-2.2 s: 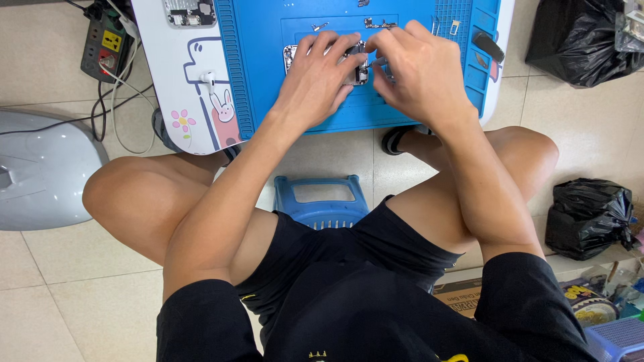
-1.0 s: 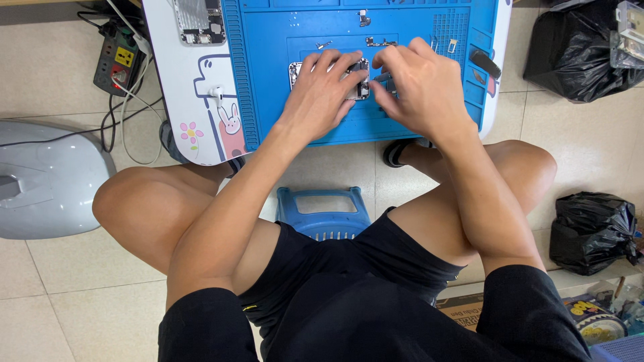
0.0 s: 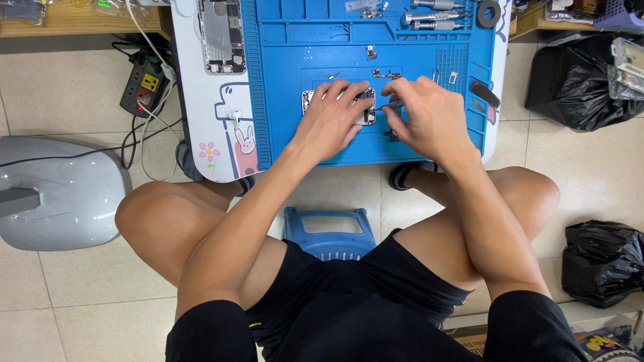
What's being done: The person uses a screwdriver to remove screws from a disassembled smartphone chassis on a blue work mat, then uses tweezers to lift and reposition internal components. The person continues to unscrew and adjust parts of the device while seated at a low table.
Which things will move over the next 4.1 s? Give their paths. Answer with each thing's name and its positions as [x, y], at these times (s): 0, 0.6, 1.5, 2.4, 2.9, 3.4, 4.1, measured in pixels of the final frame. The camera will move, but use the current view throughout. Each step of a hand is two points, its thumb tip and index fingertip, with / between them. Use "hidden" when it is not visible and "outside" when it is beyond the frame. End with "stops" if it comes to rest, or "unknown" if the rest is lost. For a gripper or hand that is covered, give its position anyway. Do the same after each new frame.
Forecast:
blue and silver precision screwdriver: [394, 105] [408, 109] [409, 146] stops
left hand: [358, 127]/[372, 100] [358, 127]/[372, 101] [363, 128]/[374, 101] [368, 133]/[374, 98] stops
right hand: [386, 106]/[389, 91] [397, 108]/[401, 94] [403, 138]/[408, 137] [395, 139]/[400, 141] stops

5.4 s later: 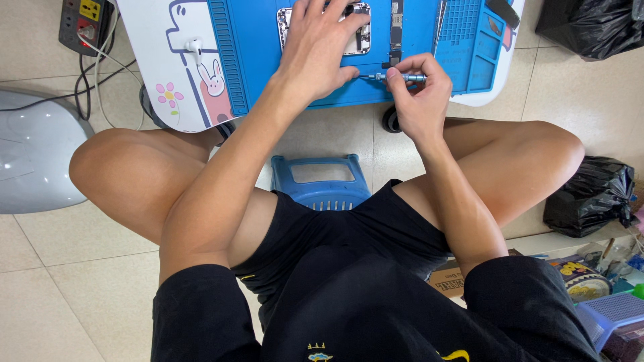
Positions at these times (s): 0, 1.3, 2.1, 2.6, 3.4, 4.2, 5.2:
blue and silver precision screwdriver: [401, 77] [405, 75] [404, 72] [434, 23] outside outside outside
left hand: [361, 70]/[366, 14] [357, 72]/[365, 14] [341, 55]/[362, 13] [335, 48]/[360, 19] [335, 44]/[361, 7] outside outside
right hand: [391, 67]/[395, 72] [396, 64]/[400, 69] [397, 62]/[401, 65] [422, 6]/[435, 1] outside outside outside/[603, 26]

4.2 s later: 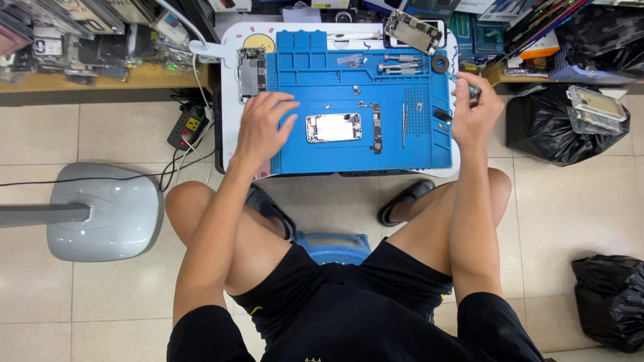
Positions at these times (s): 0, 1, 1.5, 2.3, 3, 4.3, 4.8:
blue and silver precision screwdriver: [467, 88] [505, 121] [496, 122] [463, 114] [465, 113] [469, 120] [469, 121]
white cartoon table with blue mat: [340, 99] [340, 99] [364, 132] [358, 127] [353, 128] [350, 135] [351, 134]
left hand: [294, 116]/[298, 103] [200, 126]/[205, 133] [224, 124]/[227, 132] [236, 121]/[237, 131] [236, 123]/[237, 133] stops
right hand: [462, 79]/[455, 74] [506, 120]/[499, 143] [487, 132]/[501, 116] [459, 118]/[452, 124] [460, 118]/[456, 121] [461, 122]/[454, 128] [463, 124]/[455, 129]

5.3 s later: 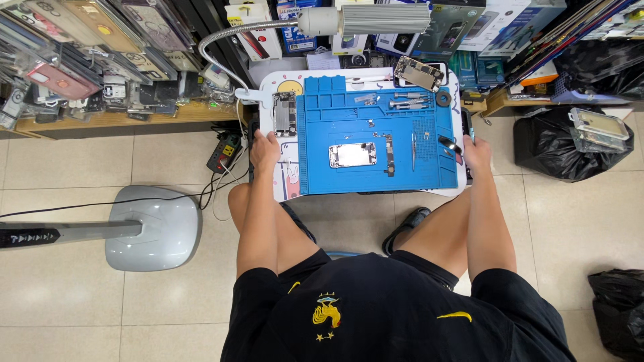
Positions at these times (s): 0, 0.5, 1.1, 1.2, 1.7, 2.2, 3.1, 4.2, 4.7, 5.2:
blue and silver precision screwdriver: [472, 134] [470, 136] [468, 135] [468, 136] [468, 138] [470, 134] [481, 135] [443, 124] [391, 118] [390, 115]
left hand: [269, 132]/[258, 132] [270, 133]/[256, 130] [271, 132]/[256, 129] [271, 132]/[256, 129] [271, 133]/[256, 130] [272, 134]/[257, 130] [257, 145]/[267, 142] [308, 107]/[319, 117] [327, 111]/[326, 104] [359, 120]/[374, 125]
right hand: [467, 134]/[461, 144] [461, 137]/[458, 142] [462, 137]/[458, 143] [461, 137]/[458, 143] [461, 138]/[458, 142] [463, 129]/[462, 137] [493, 126]/[482, 125] [430, 119]/[427, 123] [386, 120]/[378, 119] [382, 107]/[380, 104]

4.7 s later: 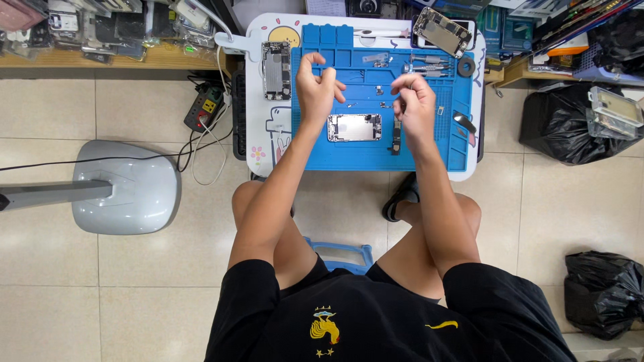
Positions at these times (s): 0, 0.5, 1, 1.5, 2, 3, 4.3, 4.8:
blue and silver precision screwdriver: [409, 88] [410, 86] [393, 81] [393, 84] [392, 91] [402, 88] [428, 88] [389, 110]
left hand: [329, 73]/[328, 64] [368, 87]/[384, 93] [388, 104]/[384, 128] [376, 104]/[373, 125] [390, 108]/[397, 110] [392, 95]/[392, 113] [374, 89]/[382, 100] [366, 88]/[373, 100]
right hand: [401, 89]/[392, 89] [402, 74]/[398, 69] [421, 75]/[387, 65] [420, 79]/[387, 67] [420, 86]/[385, 69] [419, 83]/[389, 69] [441, 74]/[412, 69] [368, 101]/[377, 102]

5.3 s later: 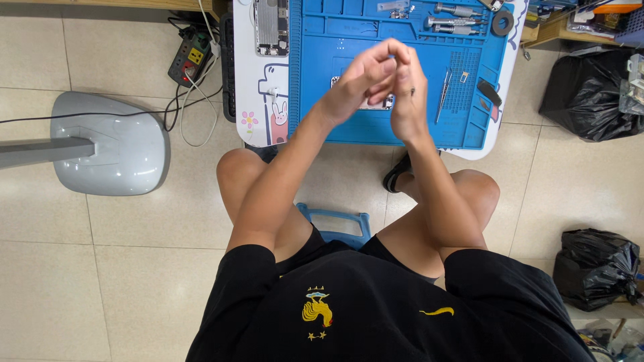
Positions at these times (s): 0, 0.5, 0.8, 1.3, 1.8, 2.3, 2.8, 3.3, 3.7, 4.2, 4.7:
blue and silver precision screwdriver: [411, 90] [440, 84] [452, 76] [459, 75] [451, 75] [452, 79] [470, 83] [411, 83] [401, 83] [399, 86] [406, 69]
tiny metal phone bracket: [359, 65] [359, 65] [359, 65] [359, 65] [359, 65] [359, 65] [373, 67] [385, 64] [375, 80] [372, 84] [382, 67]
left hand: [393, 67]/[407, 66] [327, 78]/[328, 81] [336, 85]/[323, 82] [314, 78]/[323, 86] [311, 82]/[323, 87] [314, 85]/[324, 88] [374, 69]/[377, 63] [384, 64]/[377, 46] [373, 80]/[369, 68] [372, 84]/[373, 72] [358, 61]/[361, 45]
right hand: [400, 70]/[381, 55] [431, 54]/[404, 53] [441, 46]/[424, 45] [448, 47]/[431, 47] [436, 49]/[424, 49] [436, 52]/[425, 50] [470, 51]/[443, 38] [385, 71]/[388, 61] [369, 85]/[376, 76] [370, 90]/[373, 86] [380, 69]/[383, 67]

